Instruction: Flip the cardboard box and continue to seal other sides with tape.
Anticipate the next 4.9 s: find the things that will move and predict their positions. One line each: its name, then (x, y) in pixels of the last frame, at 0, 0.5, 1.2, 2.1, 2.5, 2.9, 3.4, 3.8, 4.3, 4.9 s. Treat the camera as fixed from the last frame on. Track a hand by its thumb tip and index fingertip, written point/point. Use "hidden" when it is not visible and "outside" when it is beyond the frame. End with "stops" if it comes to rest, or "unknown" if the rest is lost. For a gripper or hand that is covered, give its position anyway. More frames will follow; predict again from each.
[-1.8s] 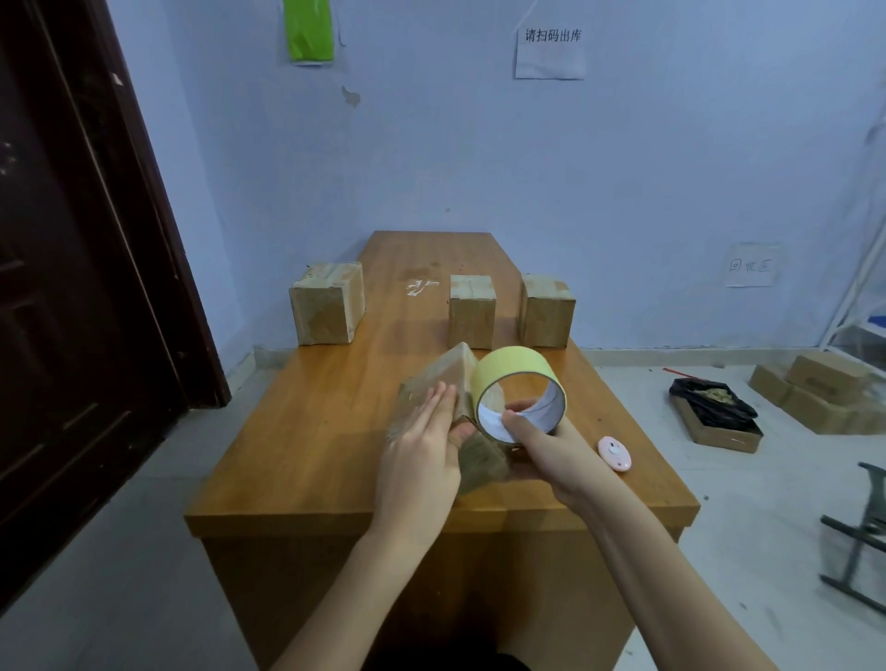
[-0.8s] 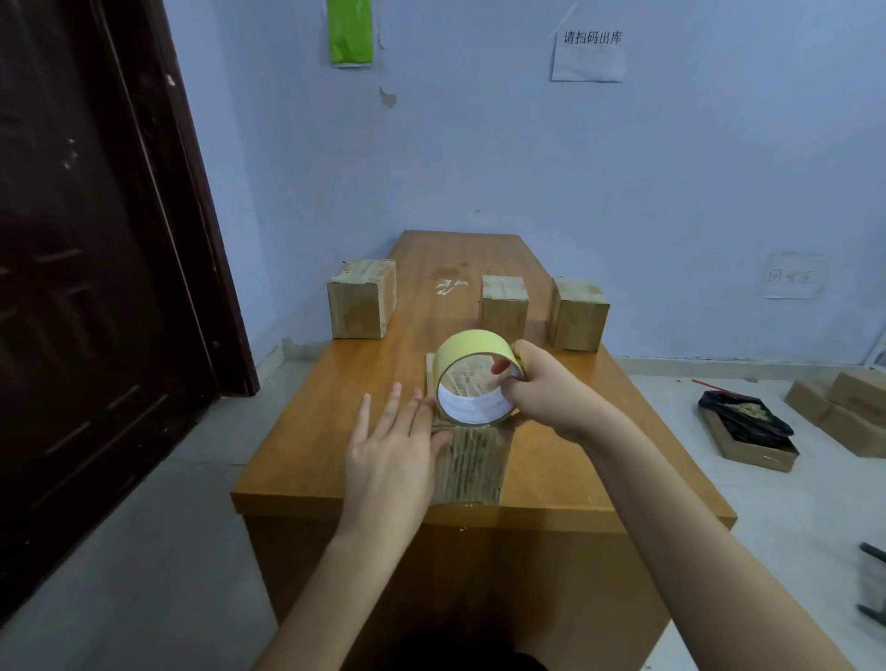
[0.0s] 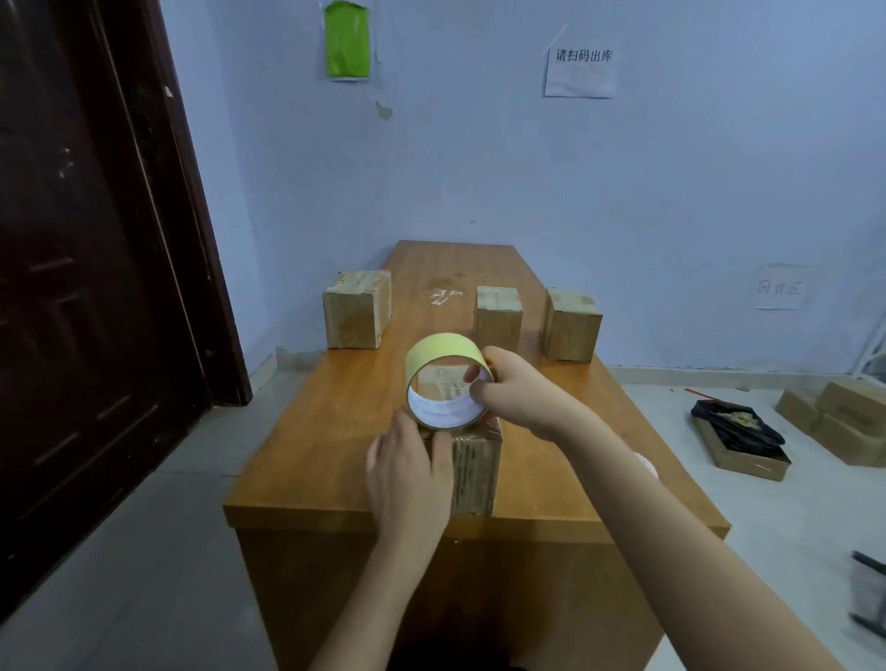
small taped cardboard box: (462, 450) (467, 450) (461, 431) (443, 426) (441, 427) (449, 424) (449, 422) (448, 419) (451, 424) (445, 394)
yellow tape roll: (448, 380) (465, 385) (508, 390) (491, 389) (500, 385) (515, 392) (525, 411) (524, 422) (521, 423) (525, 408)
left hand: (436, 425)/(418, 411) (469, 449)/(434, 406) (488, 453)/(435, 383) (480, 441)/(447, 396) (470, 449)/(451, 379) (459, 438)/(448, 366) (466, 435)/(449, 366) (491, 435)/(485, 371) (473, 443)/(442, 377) (491, 438)/(480, 382)
right hand: (468, 384)/(473, 384) (484, 382)/(492, 382) (513, 397)/(513, 395) (502, 396)/(499, 397) (489, 402)/(492, 402) (513, 406)/(508, 402) (503, 428)/(507, 426) (497, 436)/(496, 434) (493, 433)/(493, 434) (494, 415)/(492, 423)

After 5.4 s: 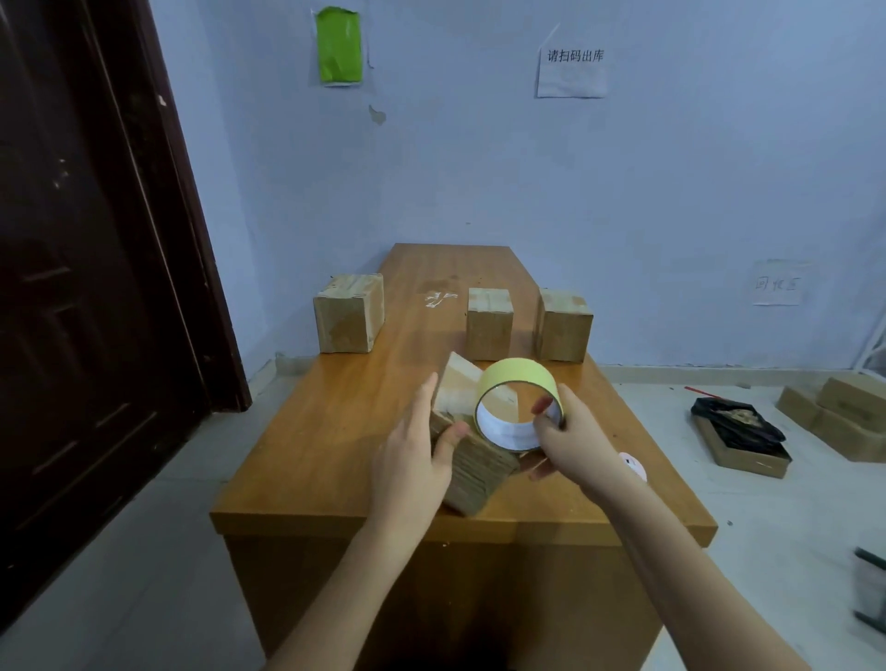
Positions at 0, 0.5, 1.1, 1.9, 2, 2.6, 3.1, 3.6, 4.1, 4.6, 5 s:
small taped cardboard box: (472, 436) (457, 455) (448, 444) (454, 444) (456, 444) (455, 437) (458, 442) (455, 432) stops
yellow tape roll: (518, 404) (458, 403) (482, 403) (522, 407) (538, 424) (543, 449) (544, 449) (550, 446) (547, 448) (548, 451) (561, 461)
left hand: (466, 423)/(435, 366) (448, 443)/(435, 393) (446, 458)/(429, 397) (450, 457)/(431, 396) (451, 458)/(435, 396) (494, 467)/(494, 403) (454, 479)/(429, 422) (516, 456)/(501, 391) (516, 451)/(504, 398) (496, 448)/(506, 397) (498, 446)/(506, 399)
right hand: (535, 410)/(528, 409) (473, 418)/(485, 404) (489, 420)/(494, 412) (531, 427)/(528, 420) (545, 443)/(542, 433) (536, 467)/(532, 468) (535, 466)/(530, 471) (536, 459)/(560, 455) (534, 411)/(522, 411) (539, 417)/(528, 420) (555, 416)/(538, 426)

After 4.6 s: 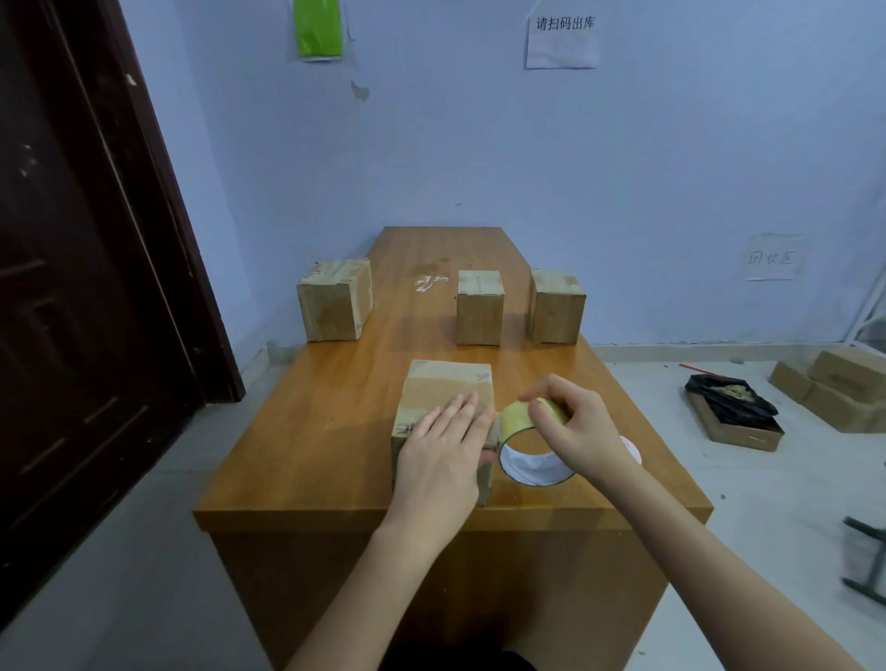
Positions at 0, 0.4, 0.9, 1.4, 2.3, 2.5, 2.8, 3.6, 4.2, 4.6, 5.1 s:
yellow tape roll: (536, 443) (551, 452) (576, 463) (566, 454) (578, 452) stops
small pink oval cutter: (630, 451) (630, 451) (630, 451) (630, 451) (630, 451) (630, 451) (630, 451) (618, 450) (632, 417) (624, 401) (607, 406)
left hand: (486, 435)/(495, 383) (488, 434)/(496, 386) (490, 435)/(495, 383) (502, 432)/(485, 372) (494, 446)/(487, 373) (494, 448)/(486, 372) (491, 447)/(487, 374) (496, 450)/(484, 373) stops
right hand: (530, 403)/(519, 406) (547, 401)/(530, 411) (537, 413)/(550, 419) (518, 412)/(505, 387) (477, 454)/(484, 390) (476, 440)/(483, 373) (474, 449)/(480, 389) (630, 425)/(643, 440) (628, 411)/(637, 419) (613, 386)/(596, 411) (596, 386)/(587, 425)

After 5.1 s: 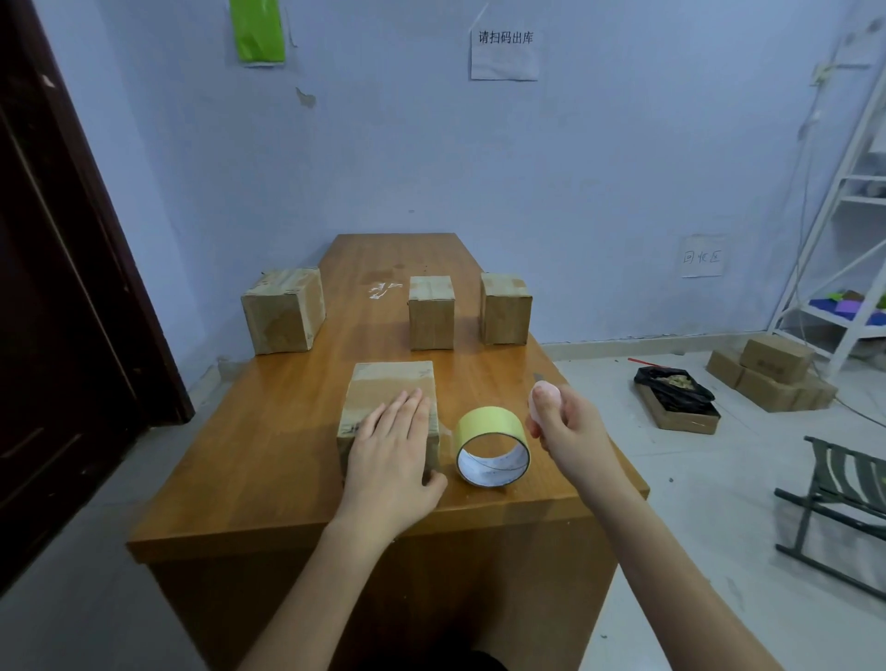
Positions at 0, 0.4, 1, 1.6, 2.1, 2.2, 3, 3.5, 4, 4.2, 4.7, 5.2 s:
small pink oval cutter: (545, 401) (476, 402) (458, 426) (455, 425) (456, 434) (456, 436) (466, 440) (544, 408) (564, 430) (557, 428) (551, 442) (553, 444)
left hand: (450, 452)/(432, 377) (450, 454)/(432, 378) (435, 442)/(432, 377) (430, 449)/(432, 377) (434, 441)/(429, 376) stops
right hand: (536, 382)/(530, 420) (472, 391)/(474, 404) (466, 411)/(453, 414) (462, 413)/(454, 403) (464, 422)/(451, 414) (464, 423)/(452, 414) (475, 431)/(458, 427) (551, 411)/(535, 417) (568, 424)/(560, 429) (561, 427)/(560, 445) (559, 427)/(574, 446) (440, 421)/(452, 424)

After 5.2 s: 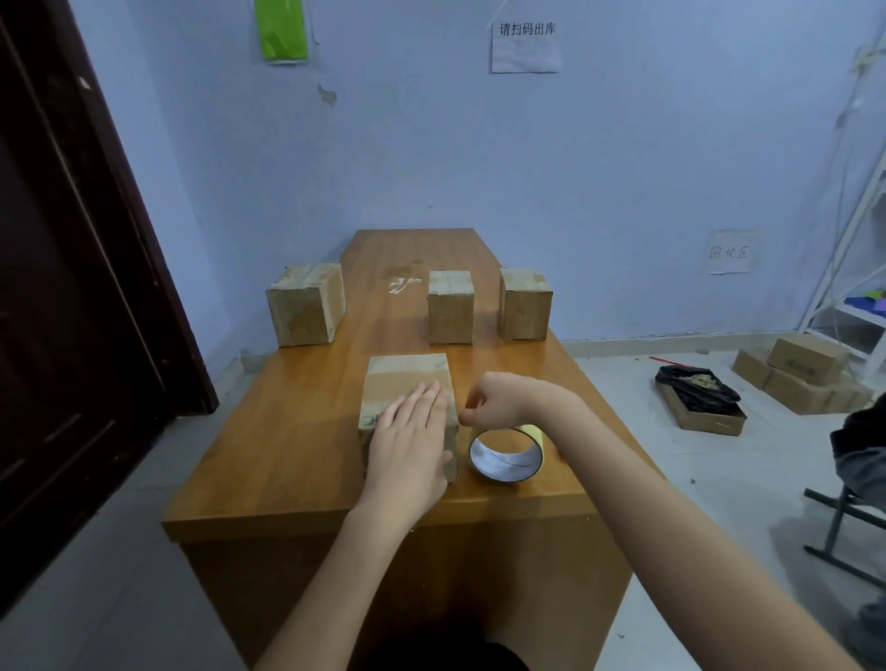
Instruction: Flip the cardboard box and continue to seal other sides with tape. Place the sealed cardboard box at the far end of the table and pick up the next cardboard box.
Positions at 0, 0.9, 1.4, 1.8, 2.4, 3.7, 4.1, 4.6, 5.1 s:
small taped cardboard box: (408, 408) (409, 409) (409, 412) (411, 424) (403, 414) (364, 350) (366, 305) (377, 301) (376, 306)
yellow tape roll: (505, 448) (588, 399) (548, 438) (542, 434) stops
left hand: (458, 436)/(448, 369) (461, 436)/(453, 371) (455, 440)/(447, 370) (416, 390)/(395, 344) (390, 400)/(358, 364) (353, 316)/(333, 296) (358, 279)/(356, 273) (370, 281)/(368, 274) (322, 245)/(322, 237)
right hand: (460, 414)/(472, 417) (532, 350)/(541, 368) (501, 428)/(497, 412) (481, 404)/(486, 369) (428, 420)/(436, 393) (375, 318)/(384, 303) (368, 276)/(371, 276) (379, 278)/(381, 280) (343, 255)/(346, 260)

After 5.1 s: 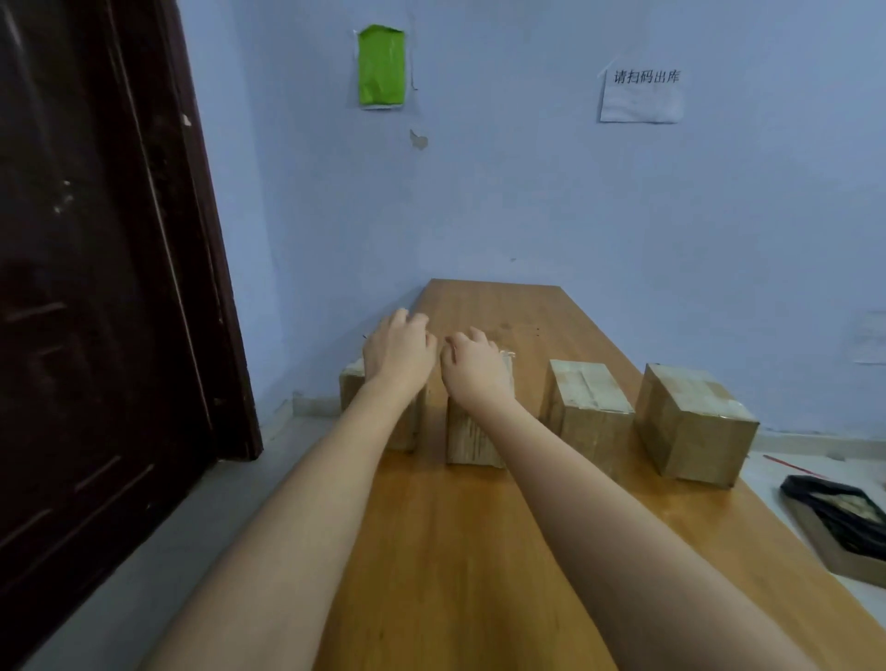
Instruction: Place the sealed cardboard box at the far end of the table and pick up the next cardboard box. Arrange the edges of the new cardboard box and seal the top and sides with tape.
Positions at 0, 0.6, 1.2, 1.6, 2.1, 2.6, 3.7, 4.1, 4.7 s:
larger cardboard box: (377, 401) (385, 389) (360, 378) (383, 564) outside outside outside outside outside
left hand: (424, 324)/(422, 311) (362, 359)/(352, 343) (336, 335)/(341, 328) (406, 548)/(348, 469) outside outside outside outside outside
right hand: (451, 340)/(450, 344) (401, 364)/(426, 354) (389, 341)/(406, 337) (447, 521)/(444, 480) outside outside outside outside outside

